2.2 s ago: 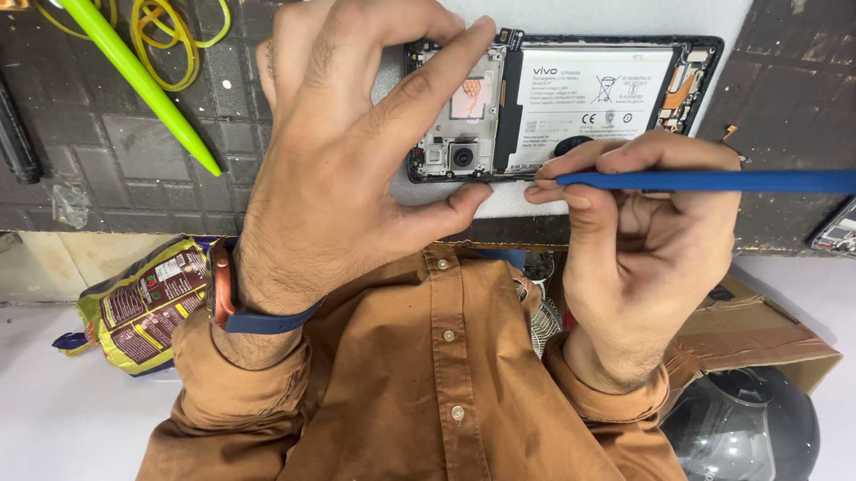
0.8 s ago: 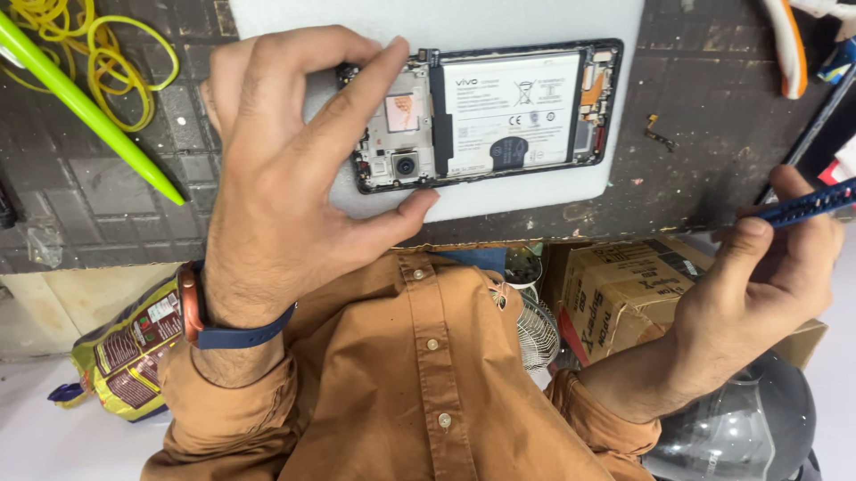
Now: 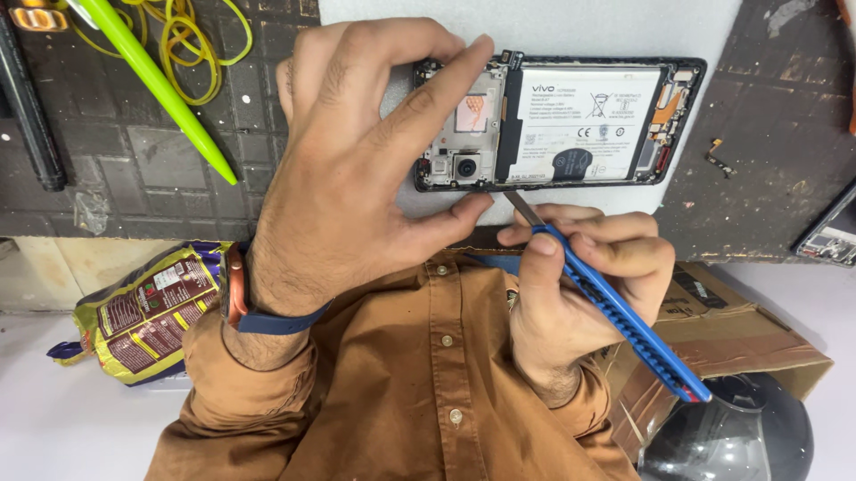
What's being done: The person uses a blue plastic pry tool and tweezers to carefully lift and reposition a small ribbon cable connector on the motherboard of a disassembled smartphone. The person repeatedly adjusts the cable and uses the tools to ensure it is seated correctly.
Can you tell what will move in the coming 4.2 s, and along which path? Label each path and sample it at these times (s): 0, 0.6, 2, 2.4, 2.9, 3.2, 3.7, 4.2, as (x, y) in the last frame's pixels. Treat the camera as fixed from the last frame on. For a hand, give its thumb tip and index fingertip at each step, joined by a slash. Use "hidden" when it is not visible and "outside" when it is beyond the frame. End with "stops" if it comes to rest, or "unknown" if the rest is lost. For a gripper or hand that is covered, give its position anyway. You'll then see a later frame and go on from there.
blue utility knife: (609, 301) (855, 261) (846, 92) stops
small ribbon cable: (716, 158) (716, 158) (656, 192) (521, 164) (503, 162) (501, 162) (500, 164) (510, 188)
left hand: (474, 196)/(483, 53) (459, 185)/(460, 32) (460, 180)/(465, 11) (464, 186)/(471, 13) (468, 185)/(472, 16) (468, 187)/(477, 20) (459, 187)/(468, 38) (467, 199)/(472, 176)
right hand: (543, 228)/(592, 252) (769, 244)/(840, 220) (675, 182)/(682, 194) (539, 169)/(561, 162) (527, 168)/(541, 156) (524, 169)/(538, 158) (523, 168)/(537, 157) (523, 174)/(545, 176)

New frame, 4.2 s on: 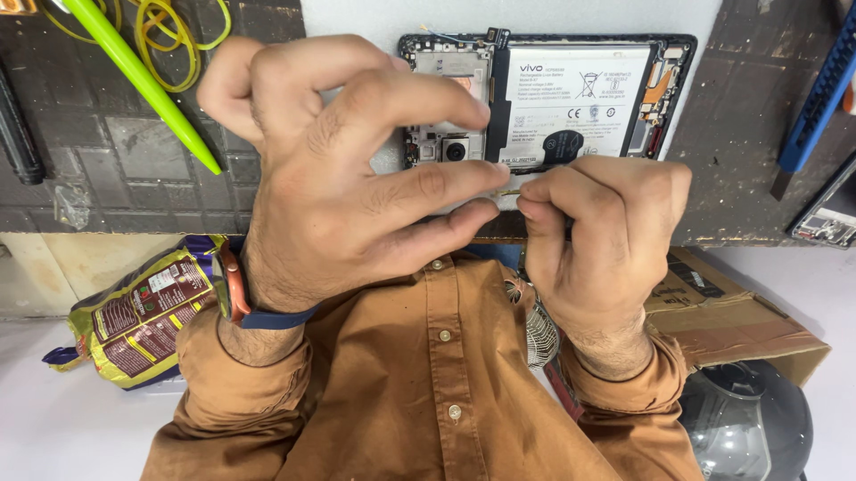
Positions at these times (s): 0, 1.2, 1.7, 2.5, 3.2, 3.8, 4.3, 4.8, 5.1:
small ribbon cable: (508, 192) (475, 244) (512, 257) (526, 294) (536, 294) (527, 295) (544, 267) (513, 174) (495, 170)
left hand: (468, 204)/(473, 182) (450, 231)/(440, 232) (472, 213)/(436, 178) (508, 304)/(501, 282) (527, 288)/(513, 277) (514, 292)/(512, 269) (500, 274)/(504, 252) (452, 167)/(464, 150) (452, 161)/(460, 147)
right hand: (521, 179)/(542, 180) (482, 221)/(511, 218) (517, 246)/(541, 244) (530, 283)/(555, 273) (551, 271)/(566, 260) (538, 276)/(553, 263) (554, 256)/(569, 255) (535, 165)/(546, 167) (515, 174)/(525, 170)

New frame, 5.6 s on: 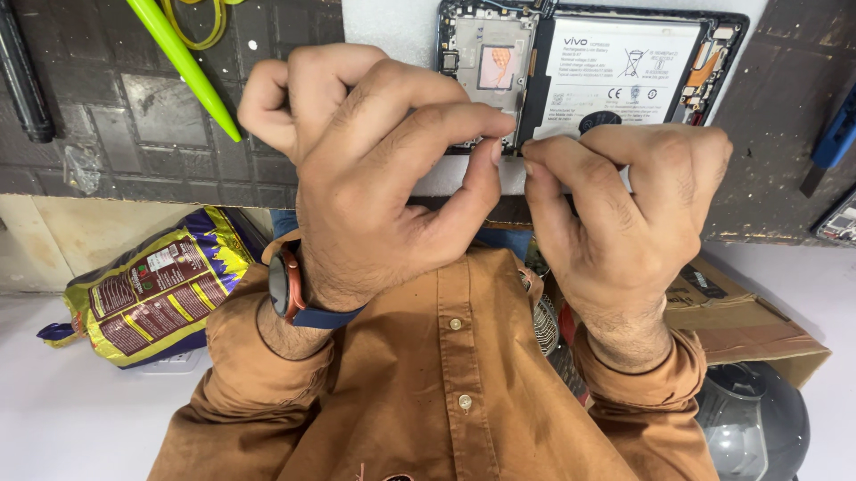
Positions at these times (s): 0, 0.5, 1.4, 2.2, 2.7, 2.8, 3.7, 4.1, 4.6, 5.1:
small ribbon cable: (515, 150) (517, 151) (536, 152) (540, 151) (536, 150) (537, 149) (541, 153) (537, 151) (535, 149) (551, 155)
left hand: (483, 142)/(490, 122) (503, 168)/(495, 135) (495, 171)/(501, 151) (499, 160)/(505, 152) stops
right hand: (538, 167)/(546, 153) (536, 171)/(538, 151) (556, 162)/(566, 155) (554, 154)/(568, 151) (557, 165)/(568, 160) (552, 164)/(566, 159) (566, 167)/(581, 165) (558, 169)/(571, 158) (539, 165)/(546, 163) (562, 167)/(586, 171)

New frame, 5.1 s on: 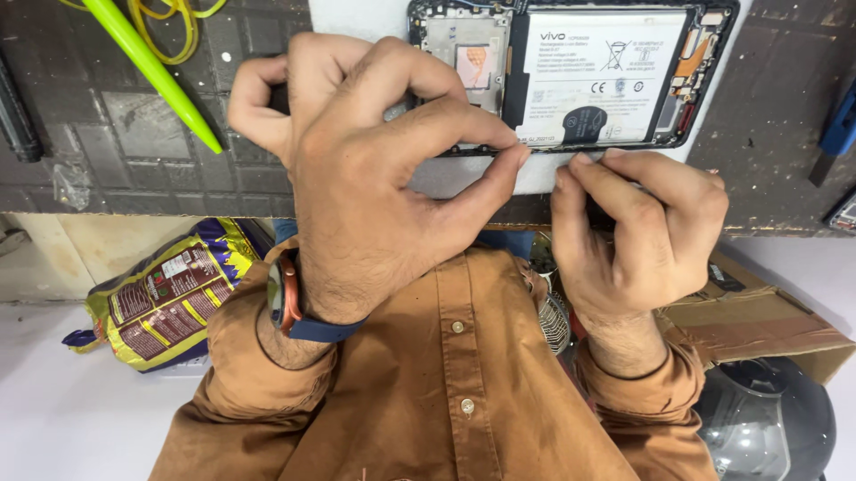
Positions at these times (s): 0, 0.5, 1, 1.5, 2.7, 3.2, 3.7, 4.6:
opened Vivo smartphone: (568, 76) (568, 76) (568, 76) (568, 76) (587, 50) (582, 52) (581, 49) (570, 55)
left hand: (507, 157)/(484, 149) (504, 158)/(486, 152) (504, 154)/(484, 150) (484, 166)/(492, 113) (479, 138)/(510, 110) (501, 126)/(513, 82) (474, 117)/(508, 116) (463, 160)/(492, 146)
right hand: (557, 161)/(580, 164) (541, 163)/(544, 155) (539, 165)/(566, 135) (568, 168)/(618, 43) (576, 124)/(605, 96) (566, 115)/(593, 94) (554, 138)/(629, 116) outside

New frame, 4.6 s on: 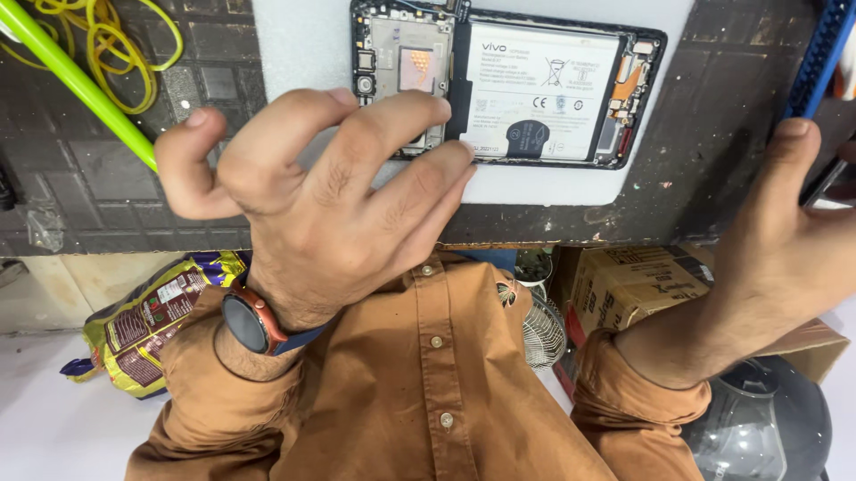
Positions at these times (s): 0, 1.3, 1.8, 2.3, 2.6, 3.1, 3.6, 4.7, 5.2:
blue utility knife: (819, 60) (669, 215) (657, 212) (658, 210) (654, 192) (661, 215) (650, 225) (709, 261) (504, 248)
left hand: (415, 185)/(441, 171) (418, 159)/(449, 163) (421, 156)/(451, 163) (419, 156)/(449, 159) (419, 159)/(444, 161) (411, 164)/(444, 155) (413, 162)/(446, 152) (397, 168)/(435, 159) (407, 186)/(424, 174)
right hand: (800, 144)/(825, 132) (575, 178)/(643, 191) (567, 179)/(636, 189) (566, 179)/(633, 181) (570, 170)/(639, 175) (567, 179)/(636, 186) (556, 186)/(629, 185) (628, 213)/(645, 208) (498, 209)/(496, 178)

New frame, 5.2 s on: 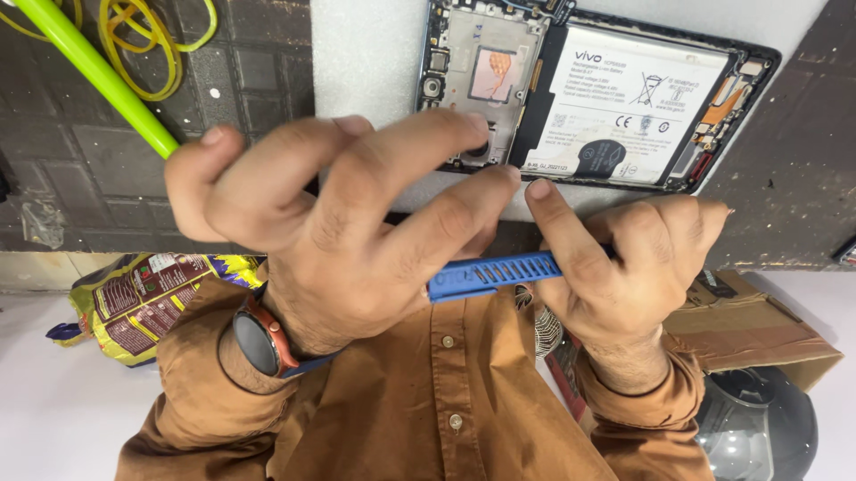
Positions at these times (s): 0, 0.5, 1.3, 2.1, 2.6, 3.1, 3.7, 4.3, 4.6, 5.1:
blue utility knife: (542, 266) (536, 260) (554, 273) (558, 271) (554, 270) (561, 265) (646, 154) (720, 254) outside (802, 240)
opened Vivo smartphone: (590, 98) (590, 98) (590, 98) (590, 98) (590, 98) (591, 100) (589, 78) (621, 58) (609, 66) (610, 60)
left hand: (459, 205)/(479, 191) (471, 201)/(481, 176) (483, 220)/(498, 199) (463, 210)/(500, 189) (472, 210)/(503, 182) (460, 214)/(498, 191) (464, 190)/(494, 185) (490, 163)/(546, 137) (477, 167)/(512, 154) (477, 165)/(514, 149)
right hand: (536, 221)/(542, 191) (526, 226)/(536, 187) (555, 218)/(560, 188) (547, 221)/(561, 188) (545, 215)/(556, 181) (550, 214)/(572, 165) (607, 183)/(708, 67) (632, 173)/(738, 108) (715, 203)/(805, 166) (704, 204)/(756, 205)

